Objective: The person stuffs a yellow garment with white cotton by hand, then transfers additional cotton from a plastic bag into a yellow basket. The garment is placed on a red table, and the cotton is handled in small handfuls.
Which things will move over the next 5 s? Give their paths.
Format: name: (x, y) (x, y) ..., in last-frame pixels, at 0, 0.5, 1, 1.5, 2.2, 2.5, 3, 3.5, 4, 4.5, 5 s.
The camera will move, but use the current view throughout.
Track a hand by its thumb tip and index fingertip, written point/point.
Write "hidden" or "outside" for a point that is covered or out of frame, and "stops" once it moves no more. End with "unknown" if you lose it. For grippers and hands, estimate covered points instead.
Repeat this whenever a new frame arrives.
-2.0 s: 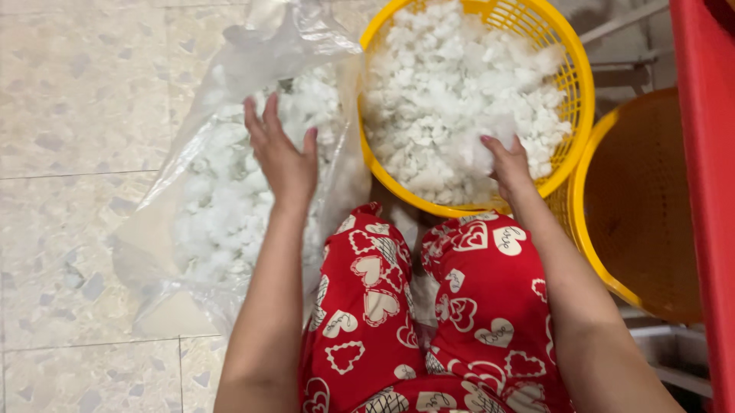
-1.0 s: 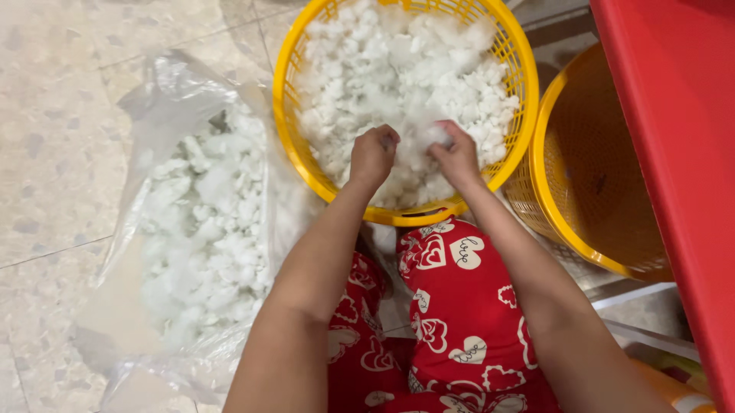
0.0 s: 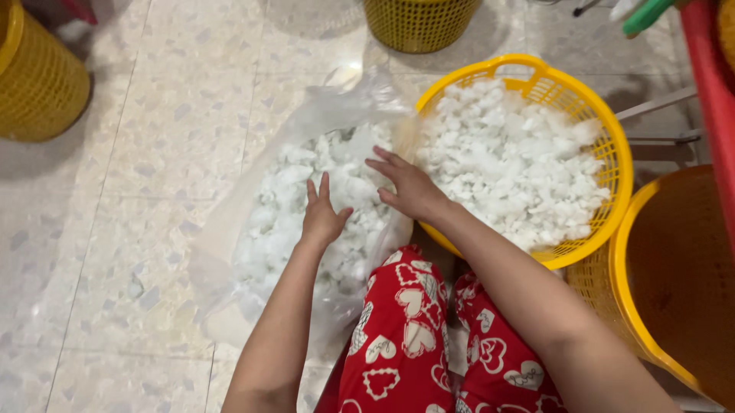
handful of white cotton: hidden hidden hidden (472, 192) (469, 192) (467, 188) (463, 180) (456, 173) (409, 145) hidden hidden
left hand: (350, 212)/(322, 174) (459, 185)/(443, 137) (463, 194)/(456, 158) (476, 211)/(465, 164) (463, 198)/(459, 192) (448, 194)/(435, 162) (455, 195)/(448, 178) (455, 180)/(451, 171) (399, 151)/(398, 134) (347, 185)/(317, 145) (363, 157)/(333, 143)
right hand: (380, 194)/(365, 163) (496, 187)/(494, 166) (470, 229)/(480, 192) (477, 199)/(480, 181) (477, 212)/(475, 171) (485, 211)/(486, 180) (478, 186)/(478, 177) (468, 189)/(476, 160) (472, 190)/(474, 159) (469, 194)/(467, 169) (474, 195)/(471, 170)

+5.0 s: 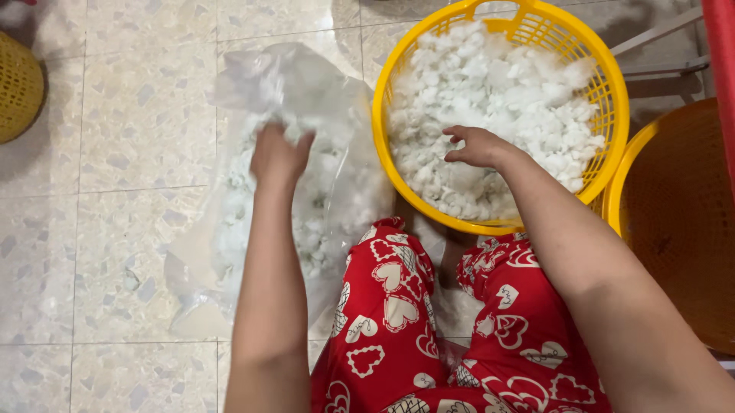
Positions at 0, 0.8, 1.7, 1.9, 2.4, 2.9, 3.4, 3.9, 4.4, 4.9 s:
handful of white cotton: hidden hidden (507, 132) (512, 120) (488, 122) (302, 152) hidden hidden hidden hidden
left hand: (314, 135)/(280, 122) (319, 125)/(292, 96) (491, 150)/(495, 94) (491, 133)/(493, 119) (494, 123)/(475, 110) (255, 192)/(249, 180) (288, 211)/(252, 164) (446, 180)/(446, 112) (469, 145)/(483, 109) (471, 118)/(475, 107)
right hand: (448, 159)/(445, 131) (488, 130)/(491, 106) (516, 139)/(516, 118) (518, 127)/(521, 101) (489, 114)/(486, 95) (299, 168)/(287, 146) (310, 189)/(282, 153) (518, 141)/(547, 78) (535, 151)/(540, 107) (519, 123)/(518, 94)

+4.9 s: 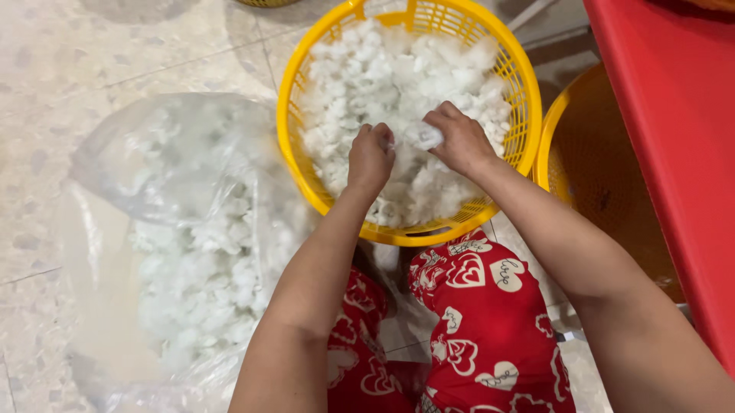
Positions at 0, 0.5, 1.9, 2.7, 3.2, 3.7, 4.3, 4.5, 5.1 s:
handful of white cotton: (420, 138) (236, 201) hidden hidden hidden hidden hidden hidden hidden
left hand: (388, 152)/(388, 142) (239, 238)/(223, 230) (286, 280)/(271, 248) (326, 261)/(312, 255) (326, 254)/(310, 247) (280, 254)/(246, 235) (332, 256)/(318, 235) (328, 259)/(311, 235) (367, 177)/(347, 122)
right hand: (434, 148)/(426, 121) (269, 215)/(242, 194) (263, 256)/(253, 247) (289, 239)/(266, 203) (291, 256)/(267, 225) (279, 247)/(250, 202) (276, 239)/(256, 200) (289, 249)/(273, 231) (445, 154)/(446, 111)

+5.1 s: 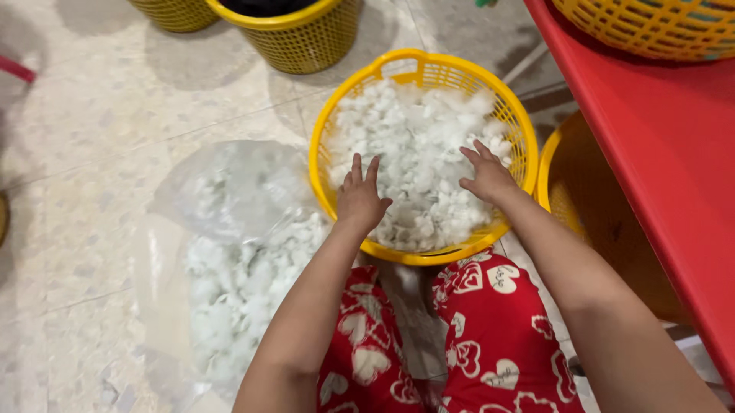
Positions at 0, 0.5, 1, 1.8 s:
handful of white cotton: hidden (424, 187) (427, 169) (441, 178)
left hand: (390, 201)/(374, 154) (403, 208)/(407, 201) (417, 176)/(408, 165) (432, 172)/(430, 164)
right hand: (460, 185)/(461, 147) (437, 190)/(430, 168) (433, 172)/(434, 156) (438, 199)/(437, 185)

